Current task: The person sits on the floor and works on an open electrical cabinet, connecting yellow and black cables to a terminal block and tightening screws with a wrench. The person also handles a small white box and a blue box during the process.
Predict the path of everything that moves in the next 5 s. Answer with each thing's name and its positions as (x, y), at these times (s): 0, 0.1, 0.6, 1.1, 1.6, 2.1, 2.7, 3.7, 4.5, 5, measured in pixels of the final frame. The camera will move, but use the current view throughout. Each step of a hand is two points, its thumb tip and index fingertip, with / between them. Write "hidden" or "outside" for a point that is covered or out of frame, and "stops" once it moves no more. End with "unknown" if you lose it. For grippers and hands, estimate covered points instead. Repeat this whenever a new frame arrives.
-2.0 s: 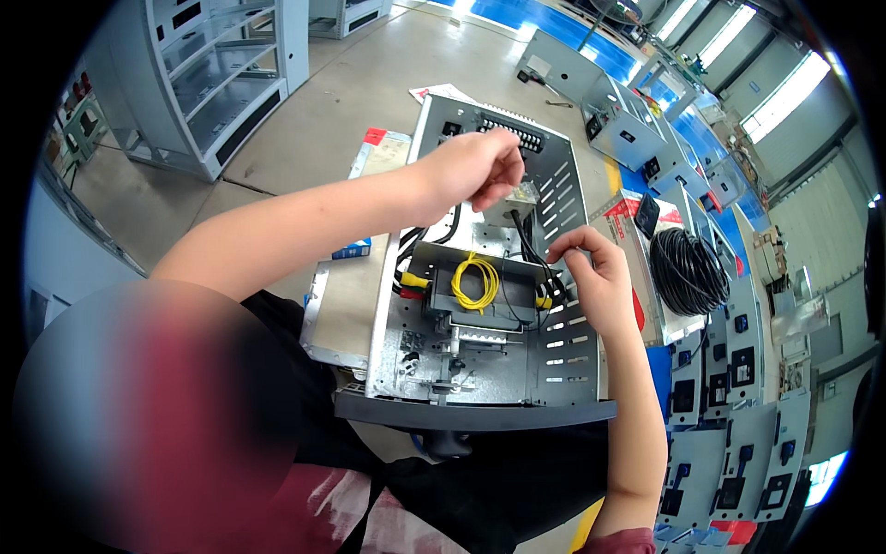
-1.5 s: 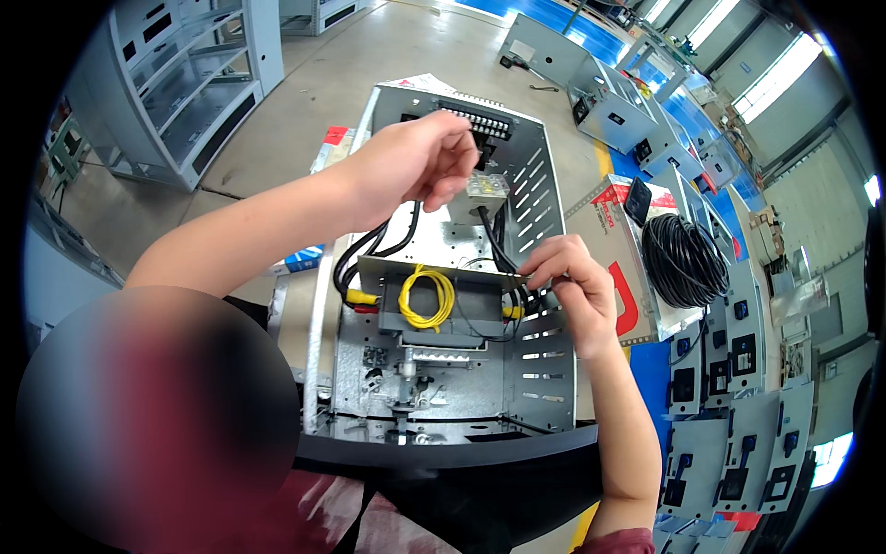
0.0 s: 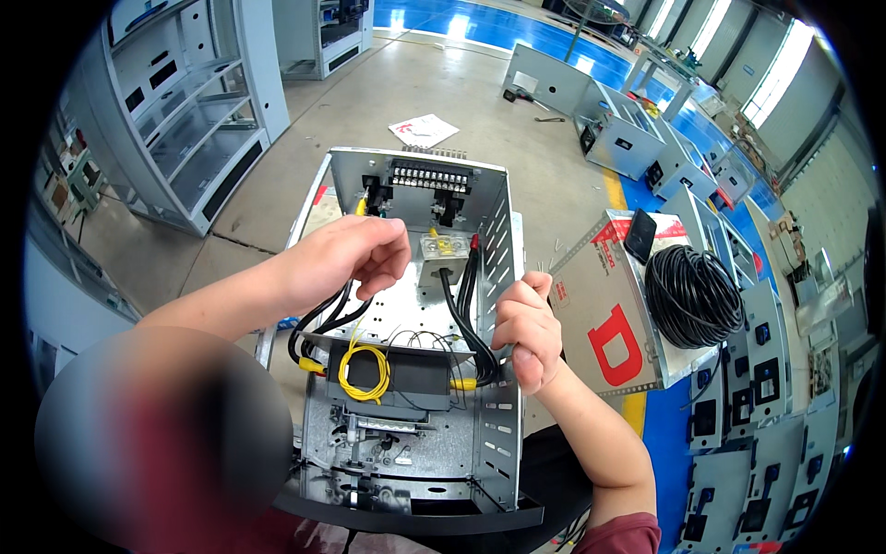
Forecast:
small white box with clear cover (current transformer): (443, 259) (443, 259) (443, 259) (443, 259) (452, 250) (472, 257) (461, 271) (462, 278) (457, 282) (458, 284)
left hand: (398, 224)/(392, 278) (399, 224)/(392, 278) (401, 222)/(394, 277) (426, 230)/(410, 264) (430, 279)/(425, 251) (451, 276)/(449, 245) (438, 301)/(443, 269) (449, 295)/(428, 267) (450, 295)/(426, 272) (443, 309)/(431, 278)
right hand: (509, 355)/(502, 344) (510, 355)/(502, 344) (512, 357)/(503, 345) (511, 345)/(511, 339) (514, 339)/(508, 329) (519, 331)/(502, 328) (471, 299)/(470, 265) outside outside outside

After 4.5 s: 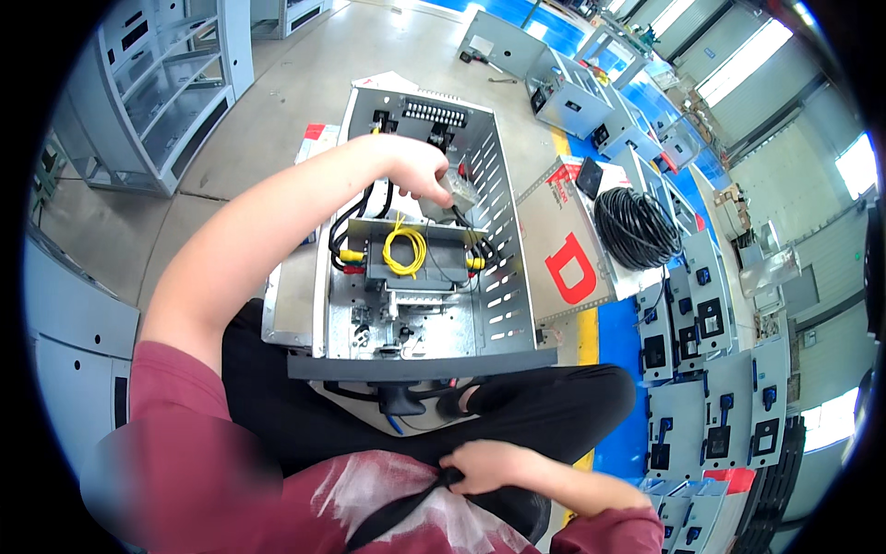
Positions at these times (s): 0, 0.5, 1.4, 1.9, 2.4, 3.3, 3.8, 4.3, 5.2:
small white box with clear cover (current transformer): (451, 197) (451, 200) (431, 203) (433, 207) (434, 199) (437, 187) (440, 187) (430, 189) (447, 127)
black cable with yellow ends: (464, 223) (464, 223) (437, 176) (430, 182) (429, 185) (437, 168) (436, 166) (447, 218) (455, 169)
left hand: (447, 206)/(423, 191) (442, 218)/(425, 197) (401, 175)/(405, 178) (407, 159)/(412, 152) (411, 172)/(405, 170) (425, 147)/(436, 155) (440, 151)/(444, 159) (427, 152)/(420, 168) (462, 99)/(453, 120)
right hand: (453, 491)/(444, 469) (483, 508)/(479, 497) (466, 208)/(466, 192) (463, 205)/(457, 185) (466, 205)/(465, 189) (460, 195)/(457, 169) (463, 194)/(450, 169) (457, 197)/(437, 173) (467, 146)/(463, 112)

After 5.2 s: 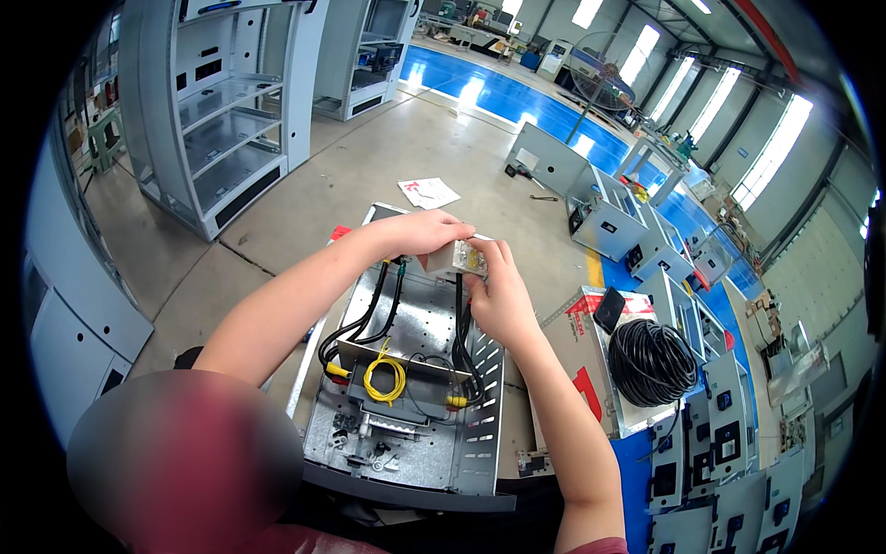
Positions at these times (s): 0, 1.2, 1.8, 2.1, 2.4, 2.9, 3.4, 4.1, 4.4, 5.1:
small white box with clear cover (current transformer): (458, 258) (476, 226) (470, 247) (466, 262) (441, 295) (443, 325) (443, 333) stops
black cable with yellow ends: (460, 301) (463, 308) (463, 308) (462, 306) (455, 326) (446, 300) (443, 305) (437, 309) stops
left hand: (476, 230)/(468, 249) (468, 243)/(476, 217) (470, 254)/(470, 231) (455, 238)/(468, 237) (444, 247)/(452, 244) (436, 261)/(445, 262) (429, 284)/(441, 274) (433, 289)/(429, 297) (439, 284)/(442, 291) (436, 286)/(436, 298)
right hand: (473, 280)/(473, 245) (486, 245)/(494, 213) (476, 268)/(487, 237) (475, 285)/(481, 251) (465, 314)/(454, 282) (468, 339)/(455, 311) (463, 347)/(454, 323) (456, 354)/(448, 324) stops

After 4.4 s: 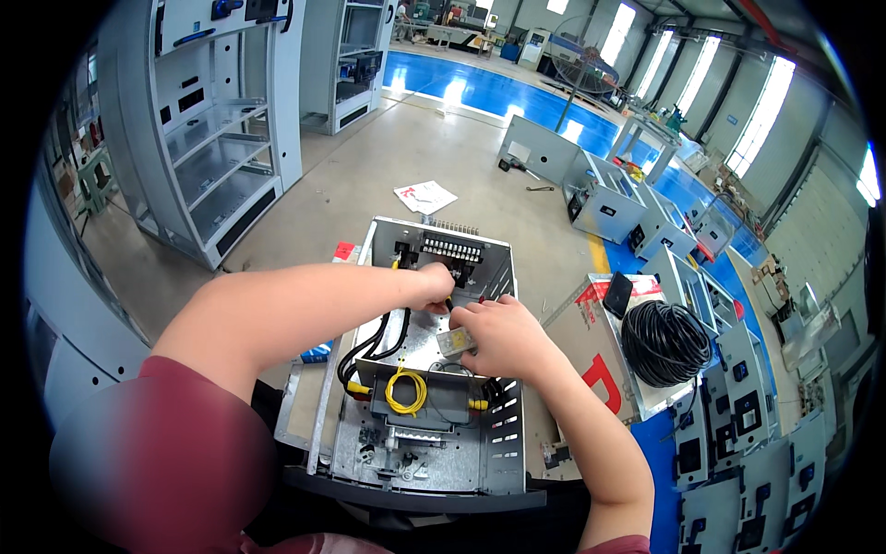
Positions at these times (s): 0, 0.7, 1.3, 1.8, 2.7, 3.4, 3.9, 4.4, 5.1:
black cable with yellow ends: (451, 307) (447, 311) (446, 353) (450, 358) (458, 361) (460, 362) (470, 366) stops
silver open-end wrench: hidden hidden (496, 394) (506, 394) (508, 391) (517, 389) (544, 353) hidden hidden
left hand: (447, 288)/(451, 295) (444, 291)/(445, 303) (431, 302)/(427, 306) (438, 301)/(422, 308) (430, 321)/(412, 319) (433, 318)/(421, 317) (440, 319)/(425, 312) (431, 322)/(416, 318) (434, 321)/(420, 319)
right hand: (471, 356)/(463, 328) (467, 356)/(458, 327) (528, 280)/(519, 276) (483, 390)/(500, 386) (497, 370)/(511, 379) (508, 365)/(517, 375) (537, 333)/(526, 348) (529, 431)/(535, 434) (520, 422)/(523, 424)

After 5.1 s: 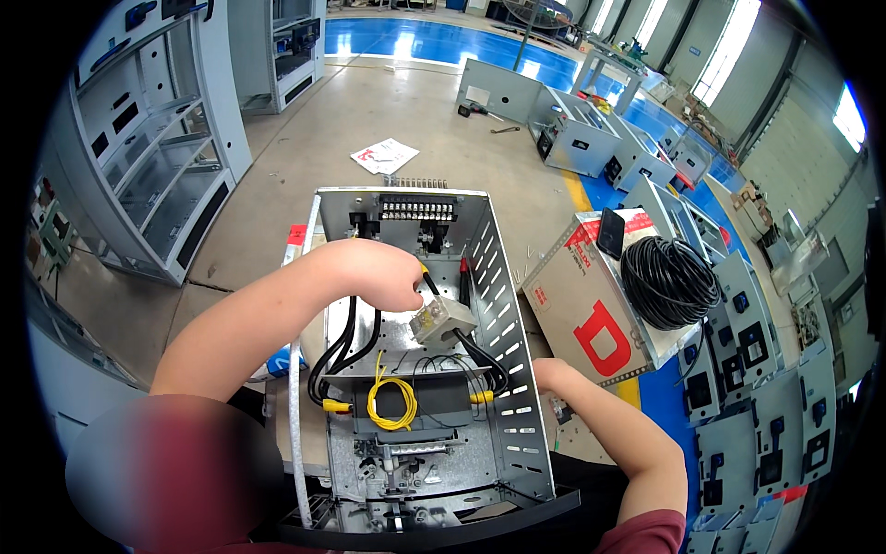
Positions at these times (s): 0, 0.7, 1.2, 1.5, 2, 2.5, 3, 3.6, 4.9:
silver open-end wrench: hidden (553, 216) (466, 234) (410, 246) (416, 256) (417, 257) (425, 207) (427, 259) (418, 247)
left hand: (411, 300)/(395, 299) (415, 275)/(413, 272) (401, 260)/(416, 248) (404, 259)/(421, 250) (394, 253)/(423, 240) (402, 250)/(422, 249) (412, 255)/(420, 255) (405, 252)/(416, 256) (409, 251)/(413, 263)
right hand: (526, 385)/(529, 385) (566, 236)/(557, 230) (466, 261)/(462, 267) (463, 262)/(460, 267) (456, 284)/(455, 286) (452, 274)/(445, 273) (447, 203)/(453, 198) (456, 276)/(444, 259) (452, 285)/(443, 278)

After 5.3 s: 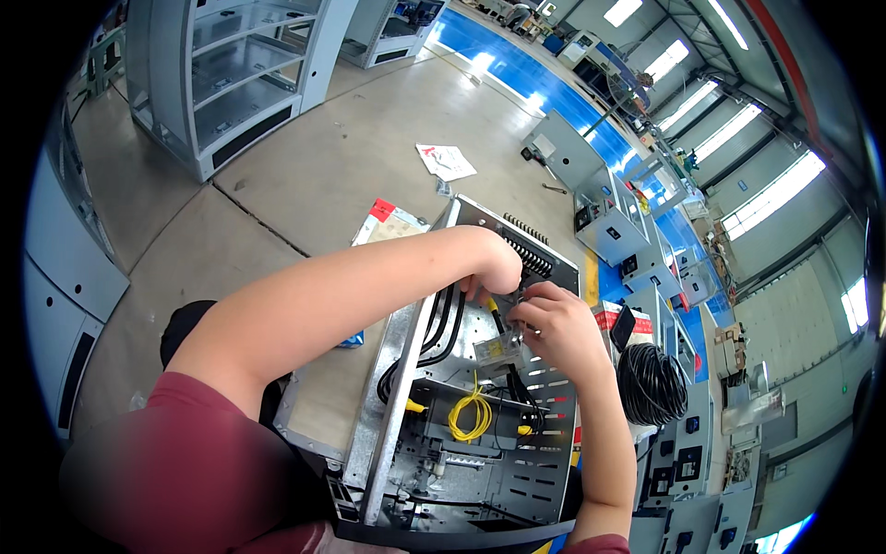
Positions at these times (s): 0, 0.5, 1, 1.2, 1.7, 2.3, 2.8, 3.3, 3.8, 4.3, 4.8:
black cable with yellow ends: (512, 375) (506, 373) (493, 370) (480, 363) (482, 365) (481, 363) (487, 367) stops
silver open-end wrench: (519, 305) (562, 293) (554, 296) (540, 290) (536, 285) stops
left hand: (490, 284)/(483, 295) (500, 289)/(492, 292) (501, 274)/(492, 287) (497, 271)/(491, 287) (496, 273)/(492, 286) (495, 274)/(492, 287) (503, 276)/(495, 288) stops
right hand: (528, 326)/(519, 316) (552, 291)/(560, 282) (547, 299)/(553, 284) (543, 296)/(548, 283) stops

